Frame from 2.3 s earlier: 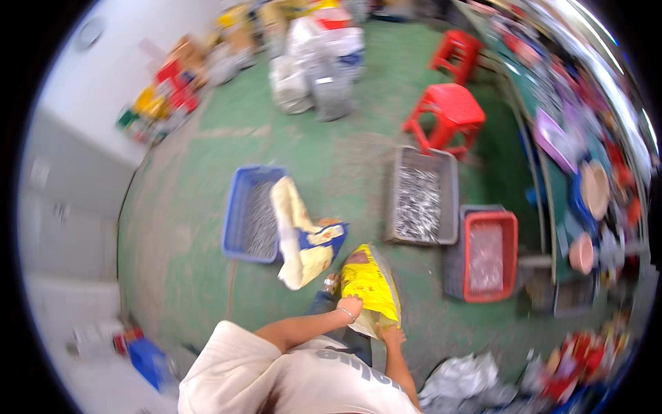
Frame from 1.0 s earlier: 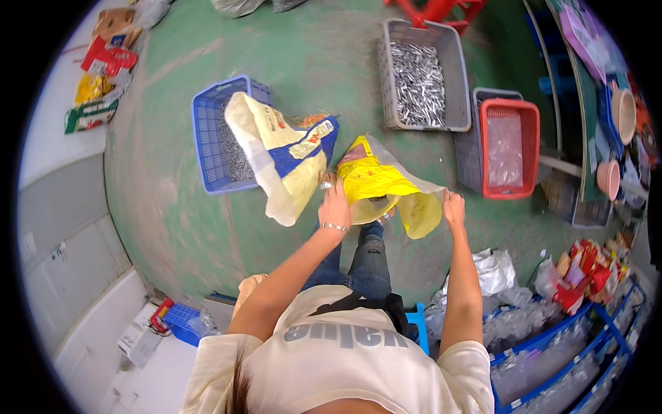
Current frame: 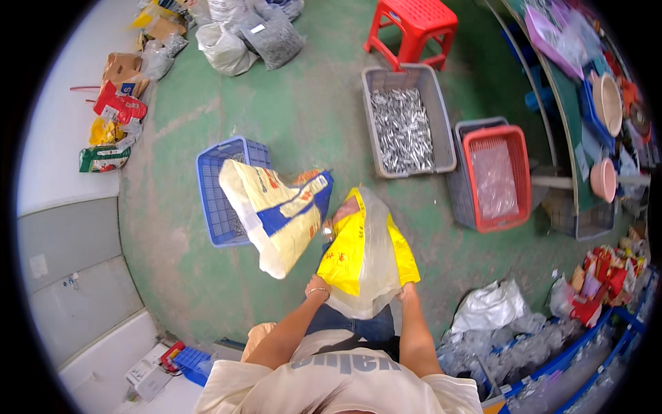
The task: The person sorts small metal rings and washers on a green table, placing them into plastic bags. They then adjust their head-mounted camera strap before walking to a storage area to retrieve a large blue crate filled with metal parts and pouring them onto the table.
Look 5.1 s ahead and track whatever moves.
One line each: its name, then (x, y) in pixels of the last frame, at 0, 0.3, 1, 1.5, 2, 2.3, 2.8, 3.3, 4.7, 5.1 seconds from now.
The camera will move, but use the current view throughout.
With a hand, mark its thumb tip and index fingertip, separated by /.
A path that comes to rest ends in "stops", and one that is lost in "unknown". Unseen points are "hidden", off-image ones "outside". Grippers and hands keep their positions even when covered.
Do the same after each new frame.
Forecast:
yellow woven sack: (365, 252) (364, 241) (364, 196) (355, 193) (340, 186) stops
large blue plastic crate: (232, 191) (232, 191) (232, 191) (232, 191) (232, 191) (231, 200) (244, 194) (255, 208) (303, 240) (332, 253)
pile of small metal rings: (236, 215) (236, 215) (236, 215) (236, 215) (236, 215) (227, 207) (237, 204) (248, 221) (305, 253) (341, 264)
left hand: (329, 287)/(315, 276) (326, 264)/(326, 268) (321, 217)/(320, 224) (327, 276)/(326, 271) (329, 359)/(336, 357) (312, 364)/(319, 362) (326, 370)/(331, 366) (351, 369)/(354, 363) (447, 346)/(442, 342) (498, 330)/(489, 331)
right hand: (401, 266)/(395, 265) (389, 243)/(387, 245) (394, 194)/(393, 195) (355, 184)/(351, 160) (258, 265)/(255, 258) (252, 256)/(247, 243) (247, 245)/(251, 239) (266, 260)/(267, 251) (351, 271)/(349, 264) (395, 270)/(386, 264)

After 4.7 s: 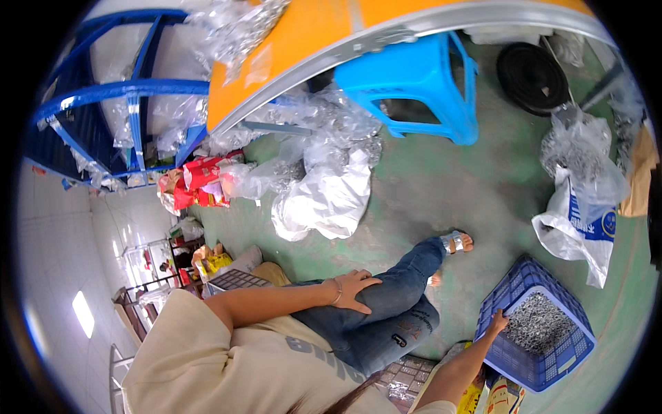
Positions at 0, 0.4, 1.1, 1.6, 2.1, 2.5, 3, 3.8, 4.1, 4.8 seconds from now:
large blue plastic crate: (536, 324) (513, 310) (442, 304) (384, 298) (342, 284) (312, 272) (283, 251) (252, 233) (243, 230) (233, 229)
pile of small metal rings: (538, 323) (513, 307) (445, 295) (390, 292) (352, 278) (323, 265) (292, 244) (260, 230) (252, 228) (241, 226)
left hand: (367, 312)/(379, 280) (299, 302)/(310, 276) (236, 280)/(245, 264) (218, 258)/(225, 245) (206, 249)/(213, 239) (201, 236)/(207, 228) (195, 232)/(200, 224) (190, 225)/(194, 219) (187, 225)/(190, 220) (185, 224)/(188, 219)
right hand: (499, 307)/(499, 311) (450, 303)/(459, 304) (359, 297)/(373, 298) (316, 286)/(326, 287) (290, 264)/(297, 267) (269, 251)/(275, 254) (248, 236)/(252, 239) (227, 227)/(230, 227) (223, 226)/(226, 227) (215, 226)/(217, 226)

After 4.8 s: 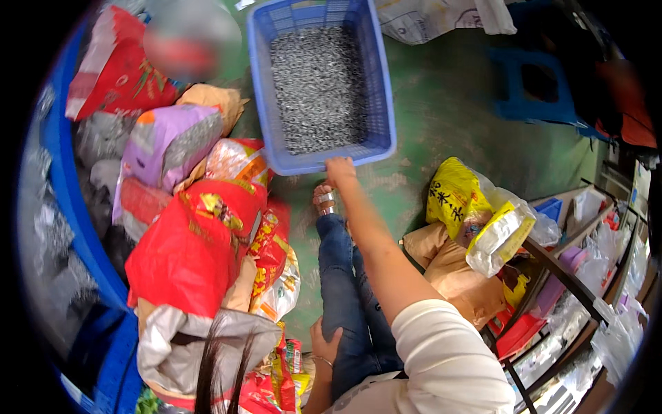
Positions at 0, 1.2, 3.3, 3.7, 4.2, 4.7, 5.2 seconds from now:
large blue plastic crate: (321, 83) (348, 219) (369, 301) (386, 332) (411, 411) outside outside
pile of small metal rings: (319, 90) (345, 225) (372, 297) (381, 336) outside outside outside
left hand: (341, 330)/(321, 318) (361, 382)/(346, 376) (325, 302)/(318, 297) (340, 332)/(337, 330) (361, 401)/(359, 395) outside outside
right hand: (330, 178)/(329, 167) (357, 283)/(356, 277) (367, 338)/(368, 337) (388, 357)/(386, 357) outside outside outside

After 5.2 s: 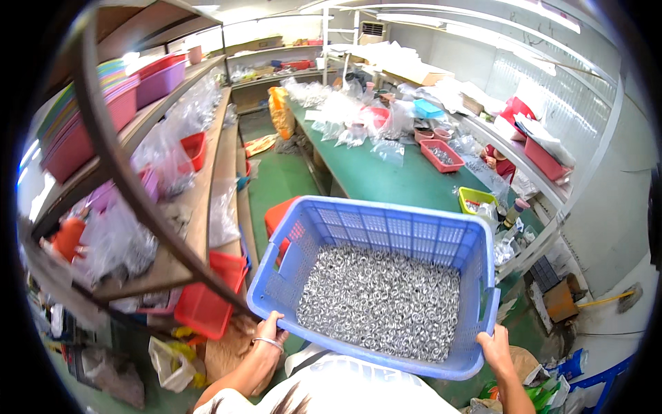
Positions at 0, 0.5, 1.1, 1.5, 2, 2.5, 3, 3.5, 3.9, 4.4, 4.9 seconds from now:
large blue plastic crate: (374, 285) (376, 217) (386, 194) (383, 209) (389, 192) (384, 151) (401, 149) (410, 148) (407, 166) (408, 167) (418, 144)
pile of small metal rings: (379, 302) (368, 228) (382, 202) (376, 218) (380, 197) hidden hidden hidden hidden hidden hidden
left hand: (280, 313)/(281, 316) (306, 219)/(304, 224) (320, 184)/(320, 188) (306, 217)/(315, 226) (312, 204)/(321, 210) (308, 151)/(315, 158) (339, 131)/(341, 134) (342, 130)/(347, 135) (330, 151)/(340, 154) (337, 142)/(345, 147) (355, 122)/(355, 129)
right hand: (482, 336)/(480, 335) (453, 298)/(451, 297) (449, 257)/(452, 261) (423, 258)/(424, 262) (458, 227)/(449, 240) (476, 156)/(475, 170) (483, 160)/(483, 172) (485, 167)/(485, 172) (462, 217)/(456, 219) (445, 218)/(451, 231) (463, 191)/(469, 200)

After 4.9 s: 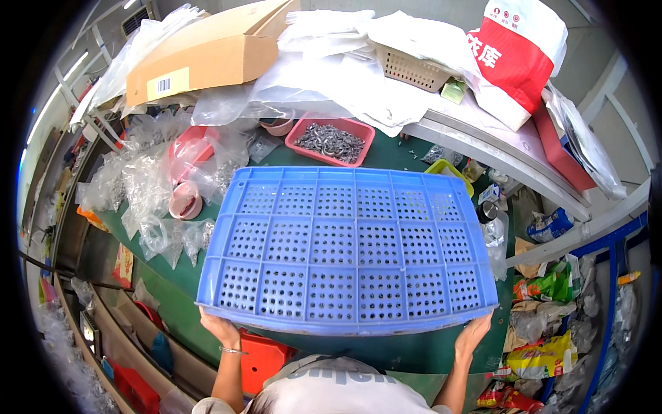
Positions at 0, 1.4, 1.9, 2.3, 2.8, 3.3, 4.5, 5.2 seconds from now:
large blue plastic crate: (349, 252) (347, 248) (351, 217) (352, 210) (340, 220) (330, 242) outside (542, 408)
left hand: (207, 310)/(210, 293) (207, 182)/(211, 194) (244, 130)/(233, 144) (244, 182)/(245, 186) (225, 193)/(222, 201) (197, 223)/(202, 222) outside (459, 384)/(464, 374)
right hand: (486, 309)/(487, 296) (493, 230)/(491, 240) (484, 180)/(484, 191) (475, 169)/(478, 179) (465, 168)/(471, 178) (472, 188)/(473, 193) outside/(566, 409) unknown

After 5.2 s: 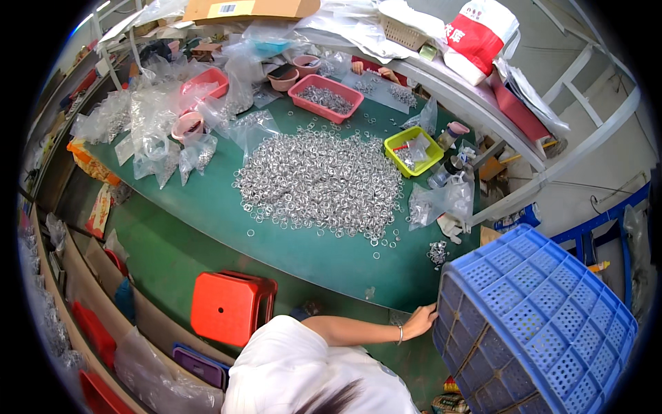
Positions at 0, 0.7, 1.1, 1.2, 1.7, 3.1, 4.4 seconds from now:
large blue plastic crate: (533, 326) (505, 327) (507, 363) (516, 370) outside outside outside
left hand: (437, 313)/(441, 305) (423, 320)/(429, 319) (454, 315)/(458, 321) (458, 330)/(459, 336) (430, 354)/(424, 364) outside outside
right hand: (537, 412)/(549, 404) (520, 402)/(536, 395) outside outside outside outside outside

